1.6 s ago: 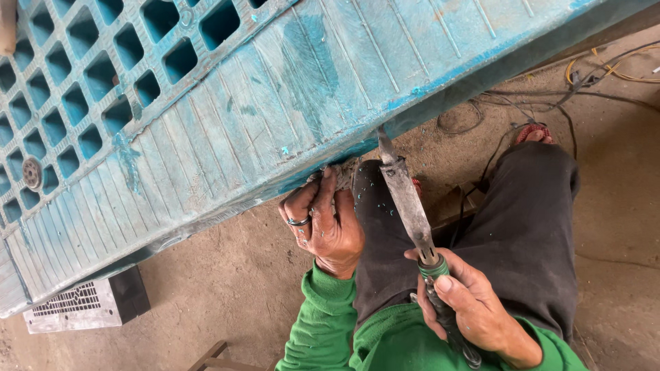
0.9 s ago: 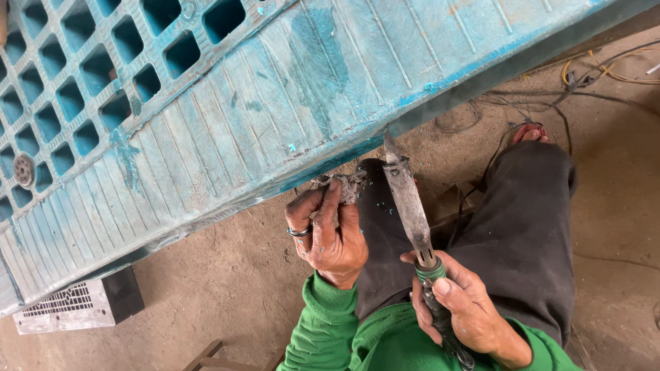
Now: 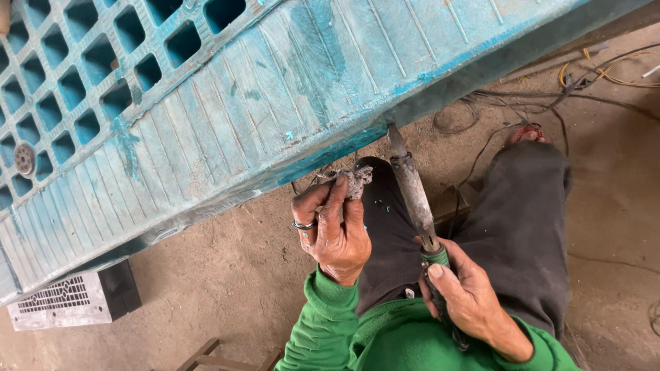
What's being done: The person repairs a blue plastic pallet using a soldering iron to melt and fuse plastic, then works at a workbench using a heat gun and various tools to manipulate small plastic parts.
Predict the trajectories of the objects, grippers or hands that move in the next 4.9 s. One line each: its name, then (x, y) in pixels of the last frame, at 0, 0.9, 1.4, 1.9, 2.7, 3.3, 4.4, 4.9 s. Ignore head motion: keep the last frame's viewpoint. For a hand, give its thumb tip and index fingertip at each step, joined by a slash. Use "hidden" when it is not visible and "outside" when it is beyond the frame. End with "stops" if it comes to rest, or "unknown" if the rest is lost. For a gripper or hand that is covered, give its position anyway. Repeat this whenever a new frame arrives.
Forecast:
soldering iron with green handle: (423, 224) (445, 206) (500, 139) (492, 138) (484, 161) (446, 174) (424, 206) (437, 175)
small crumpled gray rag: (354, 182) (344, 192) (369, 181) (367, 165) (320, 194) (300, 199) (293, 213) (304, 210)
left hand: (355, 192)/(343, 179) (345, 199)/(332, 190) (370, 193)/(359, 178) (365, 178)/(351, 162) (324, 203)/(307, 193) (305, 207)/(288, 197) (297, 221)/(278, 212) (308, 219)/(288, 210)
right hand: (434, 267)/(418, 244) (459, 248)/(465, 213) (533, 164)/(522, 118) (523, 148)/(514, 106) (526, 194)/(518, 140) (482, 209)/(474, 154) (456, 237)/(452, 196) (472, 209)/(465, 162)

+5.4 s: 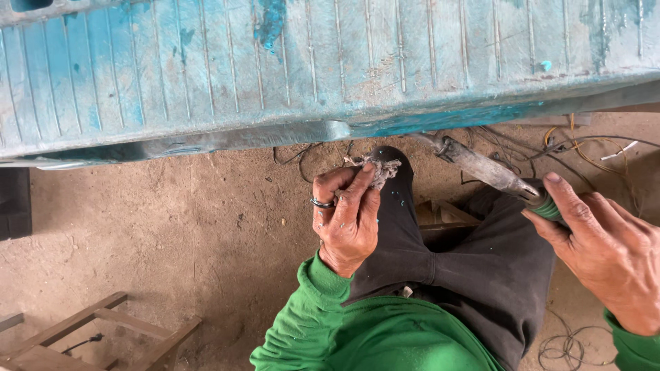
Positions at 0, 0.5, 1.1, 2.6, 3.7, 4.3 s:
soldering iron with green handle: (505, 180) (491, 179) (479, 179) (529, 190) (457, 207) (474, 187)
small crumpled gray rag: (382, 171) (377, 171) (382, 169) (387, 146) (388, 194) (427, 203)
left hand: (376, 184)/(369, 165) (370, 184)/(364, 165) (376, 182)/(370, 163) (379, 162)/(376, 144) (374, 194)/(372, 183) (430, 208)/(433, 193)
right hand: (532, 219)/(552, 171) (518, 212)/(534, 166) (510, 215)/(529, 169) (545, 237)/(578, 190) (463, 241)/(482, 210) (487, 220)/(507, 188)

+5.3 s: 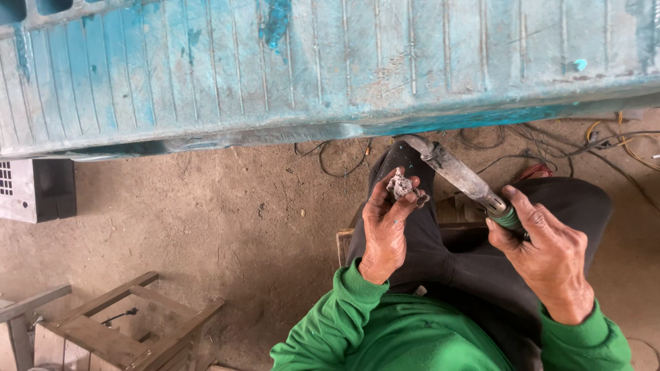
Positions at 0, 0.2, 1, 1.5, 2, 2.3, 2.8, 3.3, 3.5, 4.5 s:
soldering iron with green handle: (478, 191) (484, 187) (449, 203) (468, 204) (538, 193) (553, 195) (536, 192) (499, 191) (468, 194) (440, 211)
small crumpled gray rag: (404, 189) (401, 186) (395, 186) (392, 186) (402, 185) (420, 186) (440, 191) (425, 193) (413, 174) (408, 187)
left hand: (410, 196)/(401, 170) (407, 195)/(398, 169) (403, 196)/(395, 171) (401, 195)/(390, 170) (399, 195)/(396, 165) (416, 194)/(414, 168) (433, 202)/(429, 172) (422, 204)/(413, 173) (408, 183)/(402, 154) (406, 194)/(402, 167)
right hand: (489, 221)/(510, 187) (499, 211)/(520, 180) (454, 237)/(473, 209) (472, 244)/(496, 209) (553, 242)/(586, 192) (562, 241)/(602, 195) (539, 227)/(570, 191) (494, 230)/(520, 201) (465, 238)/(478, 207) (429, 246)/(436, 231)

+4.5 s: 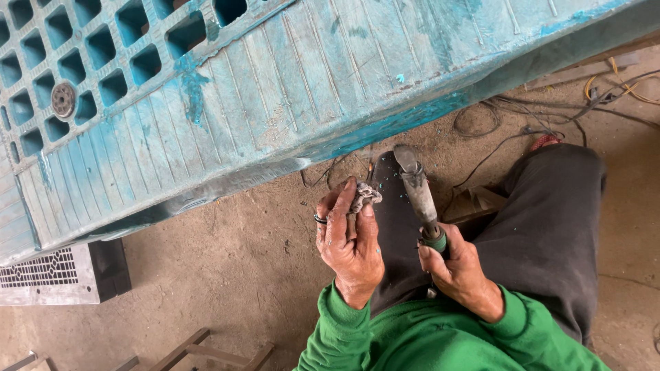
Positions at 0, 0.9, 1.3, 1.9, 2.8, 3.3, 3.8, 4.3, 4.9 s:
soldering iron with green handle: (425, 209) (505, 177) (536, 172) (550, 172) (530, 187) (552, 188) (535, 180) (519, 171) (537, 168)
small crumpled gray rag: (364, 197) (378, 191) (392, 190) (396, 185) (405, 188) (398, 184) stops
left hand: (366, 203)/(353, 181) (379, 200)/(368, 178) (391, 201)/(380, 177) (397, 196)/(384, 172) (403, 199)/(393, 173) (399, 195)/(388, 170) stops
right hand: (423, 245)/(427, 229) (527, 223)/(553, 181) (562, 215)/(593, 167) (569, 216)/(601, 169) (558, 240)/(588, 192) (583, 244)/(619, 197) (562, 221)/(586, 178) (548, 211)/(573, 163) (564, 211)/(589, 160)

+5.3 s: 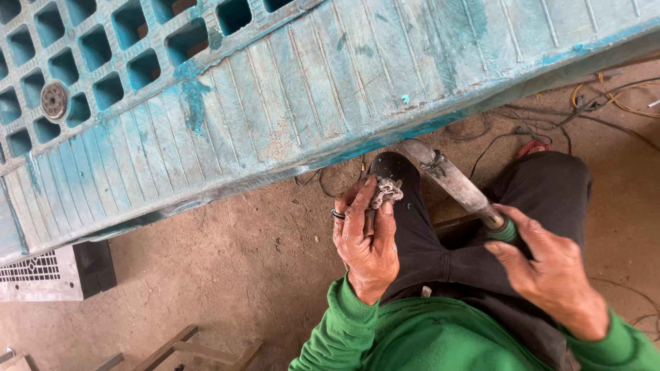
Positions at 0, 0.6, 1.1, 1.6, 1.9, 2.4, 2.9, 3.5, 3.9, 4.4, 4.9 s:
soldering iron with green handle: (473, 200) (455, 185) (506, 178) (512, 176) (537, 177) (561, 176) (551, 175) (547, 178) (561, 178) (546, 182) (545, 189)
small crumpled gray rag: (386, 192) (379, 190) (386, 190) (381, 187) (396, 185) (390, 166) (383, 160) (392, 159) (397, 159) (389, 158) (391, 159)
left hand: (386, 202)/(375, 179) (379, 199)/(367, 179) (388, 199)/(374, 180) (379, 199)/(370, 179) (392, 198)/(386, 180) (388, 182)/(379, 165) (383, 181)/(373, 163) (390, 182)/(382, 164) (395, 180)/(387, 163) (387, 172)/(380, 155) (390, 176)/(383, 159)
right hand: (487, 241)/(496, 204) (461, 218)/(476, 186) (531, 210)/(553, 169) (546, 214)/(560, 165) (569, 217)/(596, 168) (588, 219)/(620, 171) (575, 213)/(612, 168) (572, 221)/(607, 173) (587, 217)/(620, 170) (574, 226)/(608, 179) (583, 237)/(601, 185)

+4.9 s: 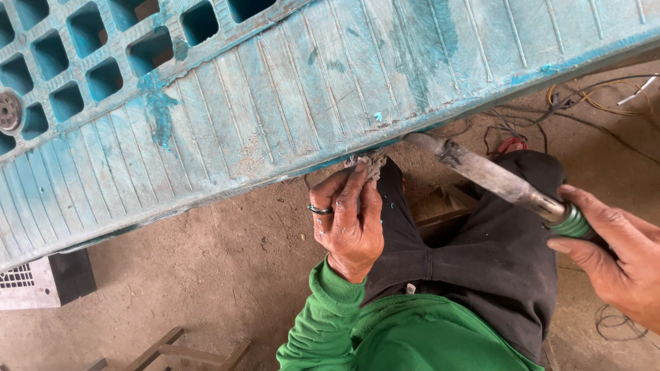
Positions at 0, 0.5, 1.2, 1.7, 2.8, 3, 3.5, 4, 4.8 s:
soldering iron with green handle: (520, 193) (534, 184) (566, 179) (524, 184) (486, 190) (492, 188) (545, 202) (508, 230) (466, 225)
small crumpled gray rag: (370, 166) (373, 166) (380, 167) (378, 173) (352, 177) (355, 175) (359, 163) (409, 141) (280, 186)
left hand: (370, 183)/(362, 167) (372, 186)/(364, 171) (377, 187)/(370, 171) (376, 193)/(367, 177) (351, 195)/(341, 183) (355, 194)/(344, 180) (355, 179)/(343, 162) (419, 145)/(422, 128) (273, 190)/(261, 184)
right hand: (555, 240)/(571, 189) (561, 228)/(593, 182) (586, 223)/(605, 187) (551, 230)/(576, 186) (517, 234)/(534, 182) (520, 232)/(540, 182) (561, 252)/(574, 219) (511, 277)/(510, 249) (473, 283)/(454, 258)

